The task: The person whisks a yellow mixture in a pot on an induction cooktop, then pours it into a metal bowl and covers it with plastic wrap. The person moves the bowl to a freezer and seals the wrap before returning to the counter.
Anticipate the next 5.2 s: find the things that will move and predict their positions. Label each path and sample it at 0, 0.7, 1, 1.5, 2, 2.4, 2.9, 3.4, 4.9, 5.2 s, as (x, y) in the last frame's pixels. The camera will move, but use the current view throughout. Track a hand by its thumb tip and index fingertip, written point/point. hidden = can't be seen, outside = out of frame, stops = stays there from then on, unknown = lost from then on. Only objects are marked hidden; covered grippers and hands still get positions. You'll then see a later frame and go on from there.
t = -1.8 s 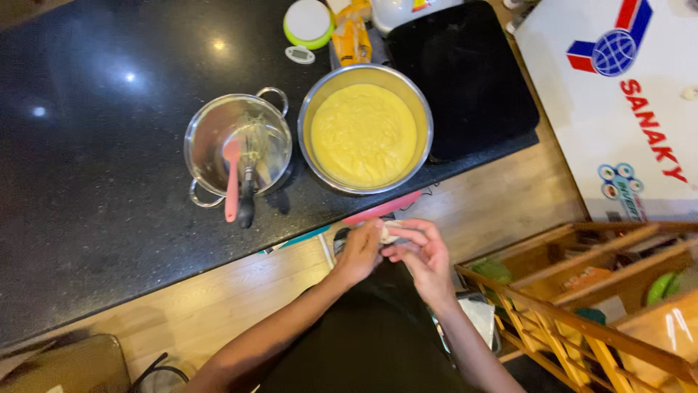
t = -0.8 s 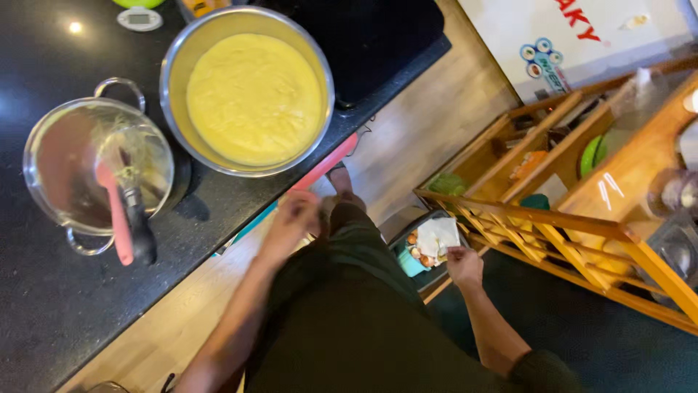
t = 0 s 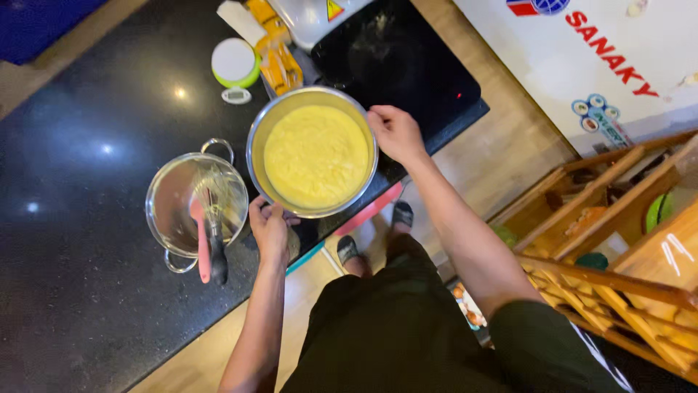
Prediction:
metal bowl of yellow mixture: (312, 152) (539, 6) outside outside outside stops
left hand: (277, 201)/(271, 195) (393, 124)/(386, 115) (529, 1)/outside outside outside outside outside outside outside outside
right hand: (369, 115)/(373, 111) outside/(507, 27) outside outside outside outside outside outside outside outside

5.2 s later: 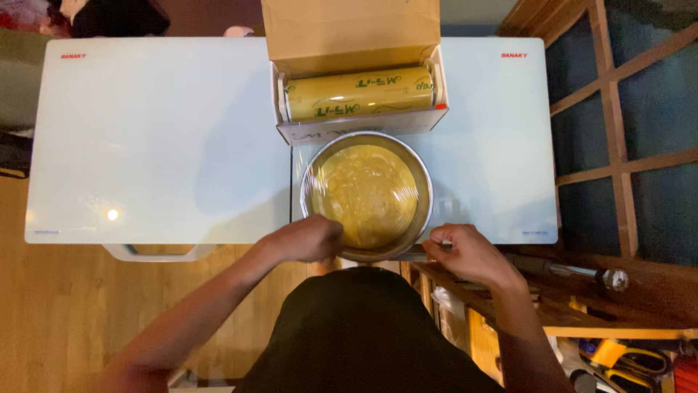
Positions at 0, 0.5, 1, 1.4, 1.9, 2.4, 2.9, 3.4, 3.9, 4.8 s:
yellowish plastic wrap roll: (359, 94) (351, 91) (356, 79) stops
clear plastic wrap sheet: (366, 188) (358, 181) (354, 174) (359, 174) (358, 168) (363, 165) (370, 158) (368, 158) (368, 156) (365, 164)
left hand: (337, 241)/(332, 246) (355, 228)/(330, 238) (342, 235)/(326, 229) (335, 227)/(333, 224) (352, 229)/(355, 229) (369, 226)/(363, 226) (356, 228)/(362, 222) (362, 225)/(367, 220) (376, 203)/(387, 200) (391, 217)/(406, 205)
right hand: (427, 244)/(437, 251) (420, 244)/(425, 249) (399, 232)/(417, 242) (401, 229)/(418, 236) (403, 225)/(420, 233) (416, 215)/(425, 220) (417, 216)/(430, 224) (414, 213)/(420, 224) (409, 207)/(408, 221) (413, 212)/(426, 219)

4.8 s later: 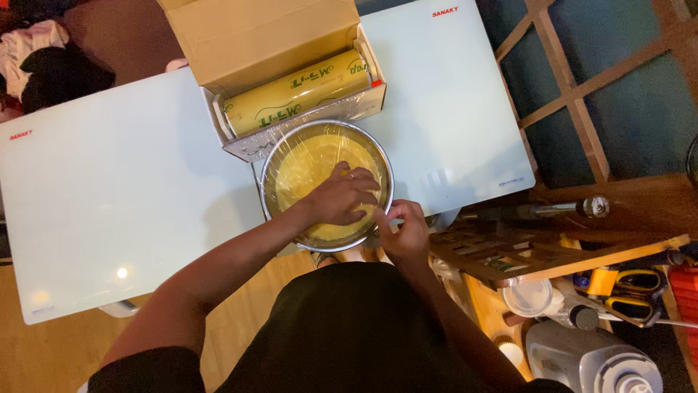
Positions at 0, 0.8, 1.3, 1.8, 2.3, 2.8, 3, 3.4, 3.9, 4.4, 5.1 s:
clear plastic wrap sheet: (325, 172) (323, 176) (317, 177) (315, 195) (321, 204) (334, 207) (332, 205) (325, 198) stops
left hand: (360, 220)/(373, 207) (348, 221)/(356, 202) (288, 250)/(287, 242) (239, 208)/(244, 206) (253, 166)/(242, 164) (386, 126)/(383, 128) (353, 133)/(349, 134) (189, 169)/(185, 163) (248, 153)/(253, 152) (364, 228)/(372, 208) (368, 231)/(378, 208)
right hand: (377, 213)/(390, 218) (406, 194)/(415, 198) (303, 231)/(298, 226) (293, 243)/(285, 240) (338, 172)/(337, 163) (375, 142)/(370, 140) (370, 135)/(369, 135) (371, 131)/(371, 132) (370, 135)/(372, 135) (359, 141)/(362, 139) (359, 145)/(362, 141)

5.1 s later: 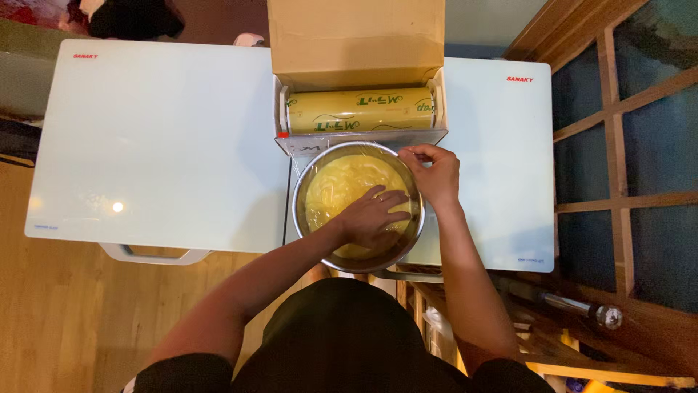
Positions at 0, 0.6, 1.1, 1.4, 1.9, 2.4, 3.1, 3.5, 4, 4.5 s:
clear plastic wrap sheet: (356, 196) (356, 199) (354, 202) (354, 200) (348, 206) (360, 198) (364, 189) (371, 191) (364, 187) (363, 200)
left hand: (392, 239)/(407, 219) (393, 235)/(406, 214) (403, 218)/(404, 186) (402, 218)/(404, 188) (299, 148)/(287, 152) (313, 157)/(314, 156) (314, 153)/(314, 152) (317, 154)/(319, 150) (314, 152)/(308, 137) (362, 175)/(355, 149)
right hand: (402, 152)/(405, 149) (402, 154)/(405, 152) (400, 160)/(403, 158) (397, 163)/(402, 159) (352, 200)/(353, 183) (318, 202)/(313, 182) (379, 144)/(400, 126) (323, 187)/(324, 162) (319, 188)/(321, 162) (358, 145)/(361, 136)

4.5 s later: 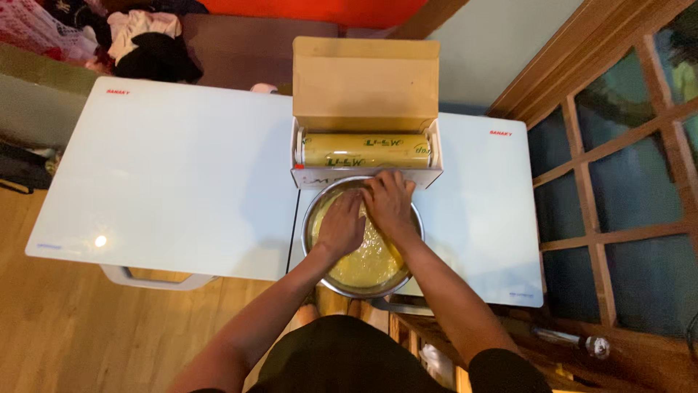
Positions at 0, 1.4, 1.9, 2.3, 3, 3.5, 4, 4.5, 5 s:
metal bowl of yellow mixture: (362, 237) (362, 237) (362, 237) (362, 237) (362, 237) (362, 237) (362, 237) (362, 237) (313, 182)
cardboard plastic wrap box: (365, 126) (365, 126) (365, 126) (365, 126) (365, 126) (337, 154) (344, 148) (363, 142) (437, 136)
clear plastic wrap sheet: (364, 240) (356, 243) (343, 238) (339, 232) (337, 254) (341, 247) (341, 247) (341, 247) (342, 224)
left hand: (364, 217)/(360, 192) (373, 221)/(374, 201) (377, 236)/(379, 208) (365, 281)/(382, 264) (299, 289)/(329, 247) (274, 241)/(274, 191) (286, 255)/(280, 199) (278, 217)/(261, 207) (285, 221)/(280, 220)
right hand: (363, 189)/(367, 182) (395, 203)/(397, 199) (439, 193)/(436, 195) (443, 195)/(439, 198) (460, 185)/(452, 190) (430, 115)/(434, 116) (439, 92)/(435, 109) (431, 129)/(432, 140) (478, 137)/(498, 130)

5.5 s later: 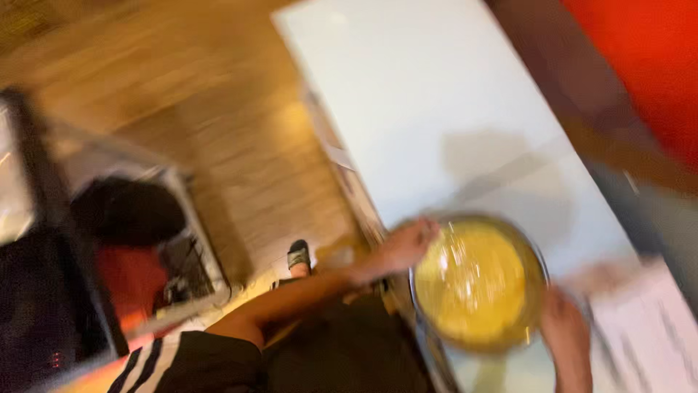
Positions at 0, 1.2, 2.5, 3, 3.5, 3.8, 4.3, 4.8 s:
metal bowl of yellow mixture: (478, 283) outside outside hidden hidden hidden hidden hidden
clear plastic wrap sheet: (473, 282) outside outside hidden hidden hidden hidden hidden
left hand: (435, 230)/(433, 234) outside outside outside outside outside outside outside
right hand: (545, 280)/(542, 288) outside outside outside outside outside outside outside

